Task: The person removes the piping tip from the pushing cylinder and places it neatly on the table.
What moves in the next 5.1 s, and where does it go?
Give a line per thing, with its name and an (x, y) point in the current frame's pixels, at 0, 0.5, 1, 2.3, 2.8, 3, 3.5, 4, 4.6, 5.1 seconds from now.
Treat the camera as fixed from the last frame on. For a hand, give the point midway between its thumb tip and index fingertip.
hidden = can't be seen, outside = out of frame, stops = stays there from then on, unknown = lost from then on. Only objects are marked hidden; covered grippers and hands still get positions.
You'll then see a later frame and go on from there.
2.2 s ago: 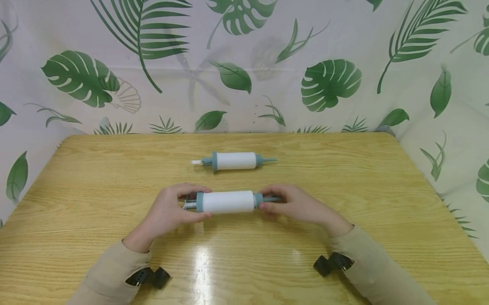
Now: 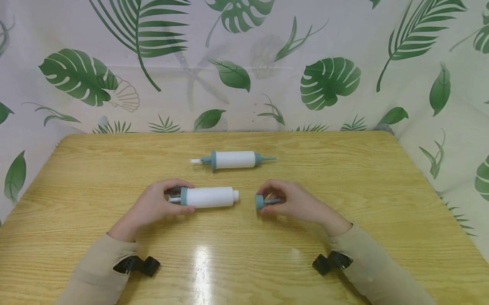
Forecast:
long teal piping tip: (271, 201) (271, 202) hidden (270, 202) (270, 201) (271, 200) (273, 198) (274, 193) (273, 191) (259, 195)
teal screw ring: (260, 202) (260, 202) hidden (259, 203) (258, 202) (258, 200) (258, 198) (260, 193) (264, 193) (266, 193)
left hand: (207, 195) (205, 196) (205, 194) (217, 193) (237, 195) (248, 194) (265, 196) (267, 190) (270, 190) (273, 192)

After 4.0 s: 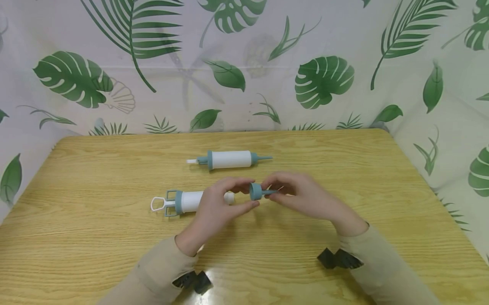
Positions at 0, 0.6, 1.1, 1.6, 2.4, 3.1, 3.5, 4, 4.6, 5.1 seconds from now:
long teal piping tip: (270, 191) (268, 190) (255, 194) (253, 194) (253, 189) (260, 192) (263, 192) (264, 198) (263, 200) (261, 201)
teal screw ring: (256, 191) (259, 191) (262, 191) (263, 191) (266, 187) (280, 189) (289, 189) (291, 199) stops
right hand: (270, 191) (273, 186) (273, 187) (271, 188) (274, 185) (286, 187) (292, 188) (293, 195) (291, 197) (288, 191)

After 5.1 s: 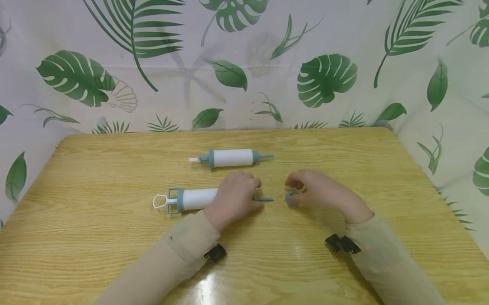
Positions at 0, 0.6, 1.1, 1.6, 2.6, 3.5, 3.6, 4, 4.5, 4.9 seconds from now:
white piping cylinder with plunger: (231, 158) (231, 158) (231, 158) (232, 159) (232, 162) (226, 166) (226, 166) (227, 166) stops
left hand: (266, 195) (241, 165) (233, 157) (230, 158) (229, 161) (223, 166) (224, 167) (224, 167) stops
right hand: (290, 190) (279, 170) (266, 154) (261, 158) (262, 161) (260, 167) (260, 168) (261, 168) (264, 165) (259, 166)

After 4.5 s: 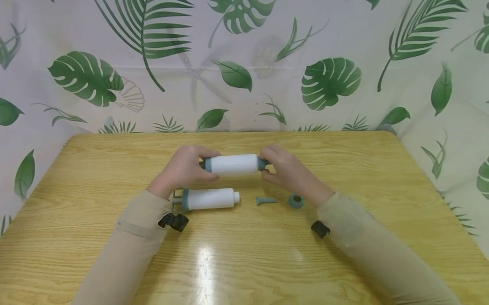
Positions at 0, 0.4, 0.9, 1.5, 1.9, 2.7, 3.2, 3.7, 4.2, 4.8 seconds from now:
right hand: (267, 166) (262, 166) (264, 161) (267, 163) (271, 166) (262, 168) (261, 162) (263, 158) (259, 159) (258, 160)

